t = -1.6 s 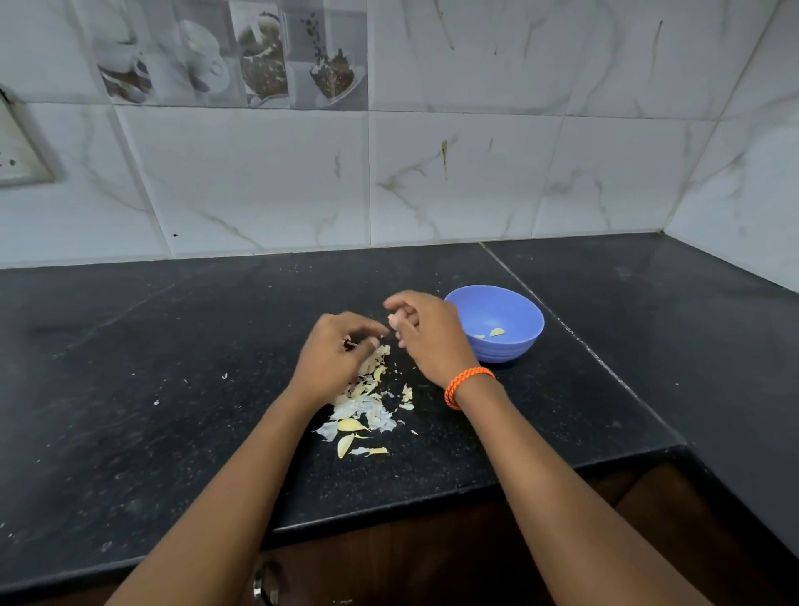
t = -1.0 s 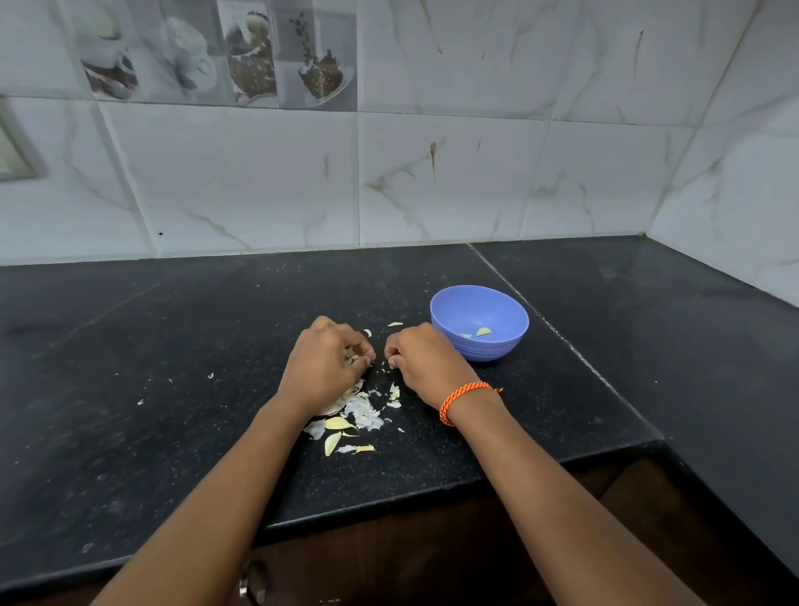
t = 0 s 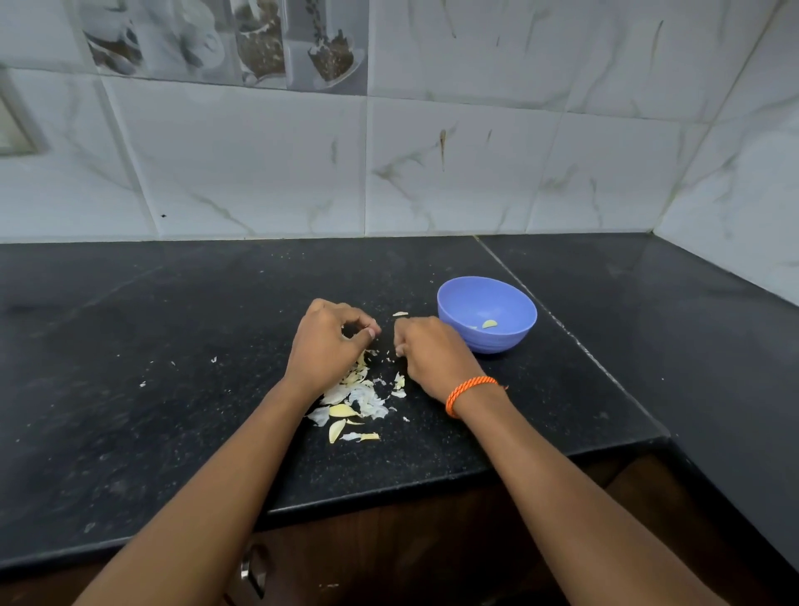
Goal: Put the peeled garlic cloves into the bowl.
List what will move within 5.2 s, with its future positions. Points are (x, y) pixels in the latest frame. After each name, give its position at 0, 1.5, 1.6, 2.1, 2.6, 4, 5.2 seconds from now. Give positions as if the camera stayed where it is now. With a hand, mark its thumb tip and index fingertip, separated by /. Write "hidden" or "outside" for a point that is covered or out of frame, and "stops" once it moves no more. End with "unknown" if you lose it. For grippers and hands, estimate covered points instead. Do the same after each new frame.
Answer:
left hand: (373, 329)/(378, 332) (387, 331)/(390, 334) (387, 330)/(391, 335) (385, 322)/(391, 327) (384, 320)/(387, 324) (391, 325)/(394, 324) (384, 324)/(390, 327)
right hand: (411, 348)/(403, 353) (405, 332)/(397, 333) (405, 332)/(398, 334) (405, 322)/(398, 328) (411, 321)/(393, 323) (405, 322)/(399, 329) (395, 325)/(394, 336)

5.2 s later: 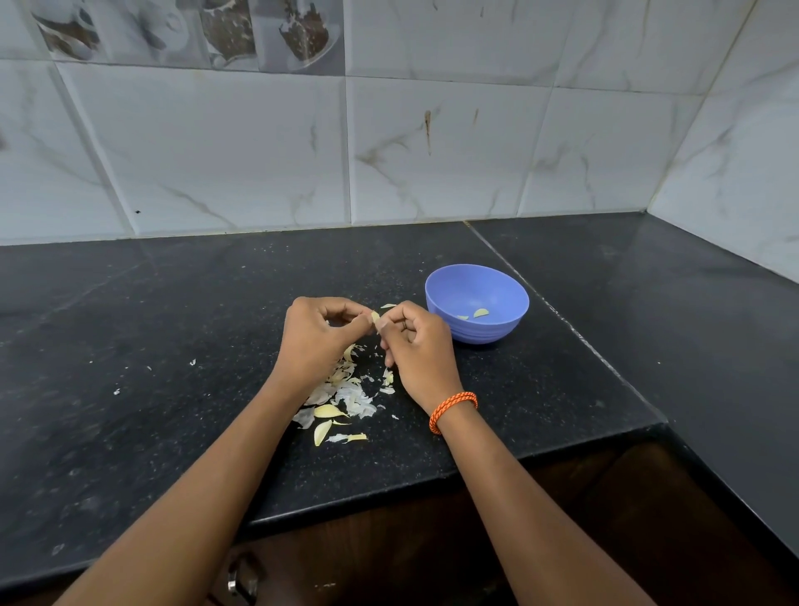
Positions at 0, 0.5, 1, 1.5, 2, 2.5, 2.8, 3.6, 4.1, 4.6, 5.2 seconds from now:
right hand: (381, 318)/(381, 330) (384, 324)/(379, 334) (388, 322)/(384, 319) (400, 338)/(387, 345) (390, 336)/(381, 342) (400, 307)/(389, 310) (391, 315)/(391, 316) (391, 319)/(388, 330) (392, 322)/(384, 331) (392, 322)/(388, 331) (383, 320)/(377, 318)

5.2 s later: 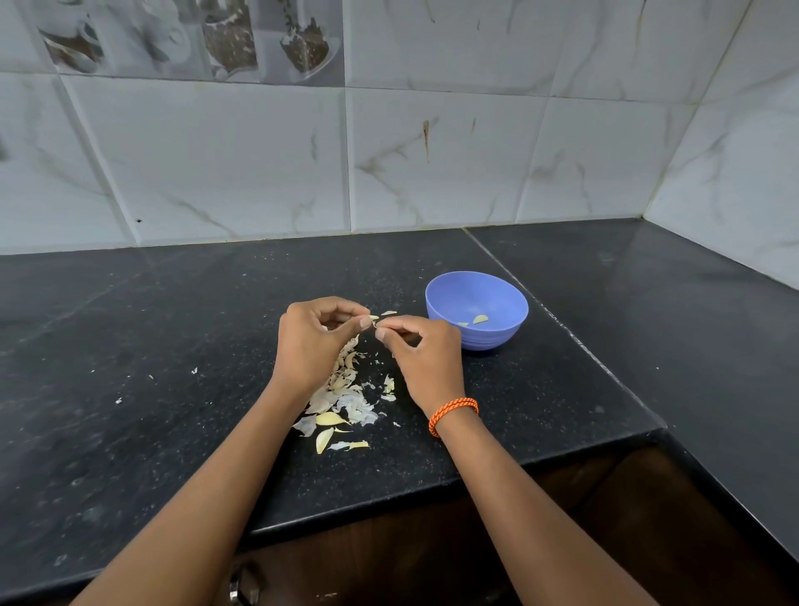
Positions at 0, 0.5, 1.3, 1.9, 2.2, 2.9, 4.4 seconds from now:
left hand: (370, 319)/(367, 316) (370, 322)/(372, 318) (388, 335)/(387, 315) (377, 323)/(377, 318) (376, 322)/(376, 317) (373, 325)/(382, 322) (370, 323)/(380, 326)
right hand: (384, 328)/(378, 326) (408, 317)/(386, 302) (391, 322)/(393, 316) (386, 323)/(383, 314) (397, 321)/(386, 317) (398, 324)/(394, 318) (382, 325)/(385, 326)

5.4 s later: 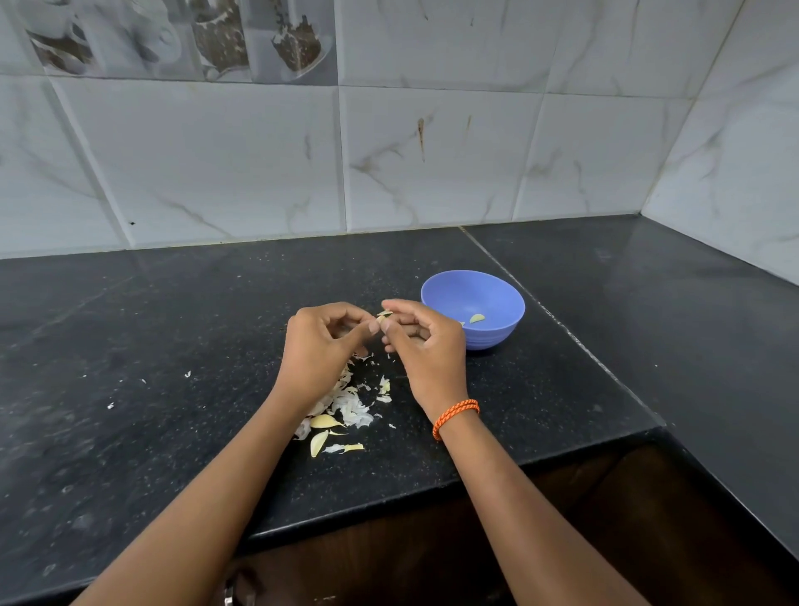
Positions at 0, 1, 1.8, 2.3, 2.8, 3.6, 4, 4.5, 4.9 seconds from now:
right hand: (391, 322)/(388, 308) (388, 321)/(402, 303) (385, 329)/(381, 324) (385, 327)/(380, 320) (381, 331)/(387, 324) (381, 332)/(376, 324) (382, 331)/(378, 318) (378, 331)/(371, 320) (378, 330)/(376, 315)

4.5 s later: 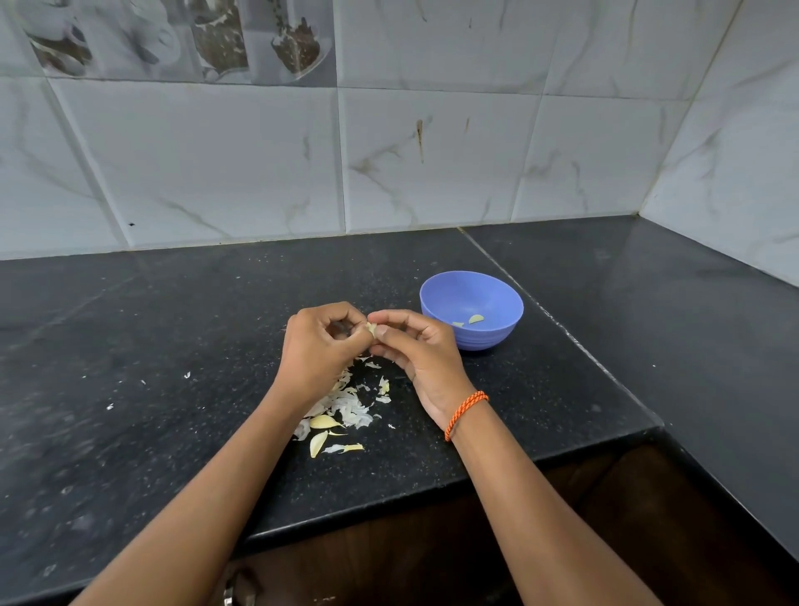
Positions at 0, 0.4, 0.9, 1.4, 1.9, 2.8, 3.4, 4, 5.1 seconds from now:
small pale garlic clove: (372, 327) (371, 324) (382, 325) (382, 315) (446, 300) hidden hidden hidden hidden
left hand: (368, 327)/(371, 335) (362, 326)/(368, 334) (358, 331)/(366, 333) (356, 335)/(354, 343) (358, 339)/(350, 338) (328, 320)/(343, 324) (333, 332)/(356, 330) (295, 313)/(313, 305) (356, 325)/(359, 325)
right hand: (376, 332)/(370, 321) (376, 331)/(375, 316) (390, 325)/(382, 316) (390, 318)/(385, 306) (466, 296)/(454, 312) (365, 352)/(350, 353) (361, 329)/(363, 338) (338, 339)/(326, 348) (362, 331)/(366, 326)

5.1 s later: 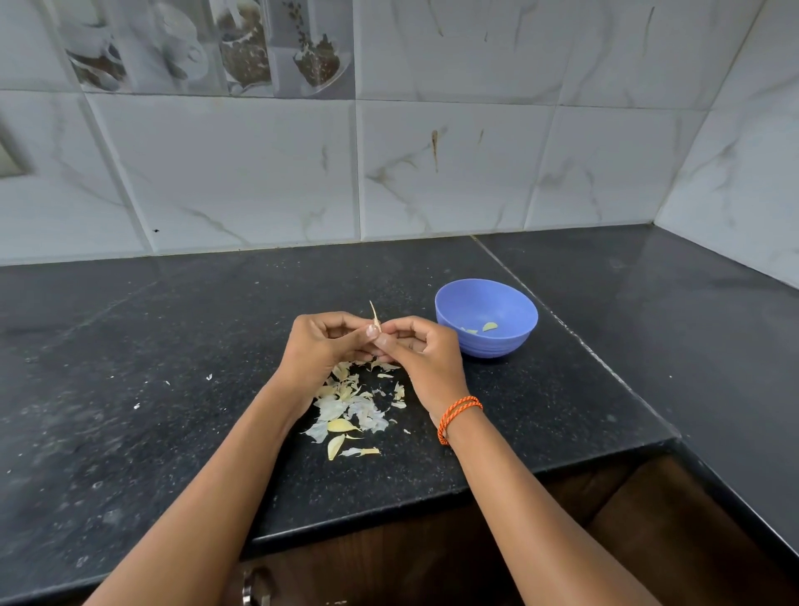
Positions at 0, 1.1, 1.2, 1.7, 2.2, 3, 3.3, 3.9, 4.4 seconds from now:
garlic clove with long thin tip: (377, 325) (411, 337) (405, 339) (395, 342) (397, 340) (390, 346) (398, 342) (395, 338) (393, 336)
left hand: (373, 331)/(375, 331) (398, 367)/(415, 364) (399, 371)/(402, 373) (389, 341)/(392, 341) (381, 337)/(385, 349) (373, 337)/(382, 331) (376, 327)/(384, 326) (386, 331)/(398, 337) (392, 341)/(383, 331)
right hand: (379, 337)/(382, 332) (420, 340)/(403, 317) (419, 342)/(397, 331) (403, 337)/(402, 338) (407, 333)/(397, 338) (398, 348)/(387, 331) (404, 334)/(400, 337) (388, 340)/(403, 337) (401, 338)/(396, 333)

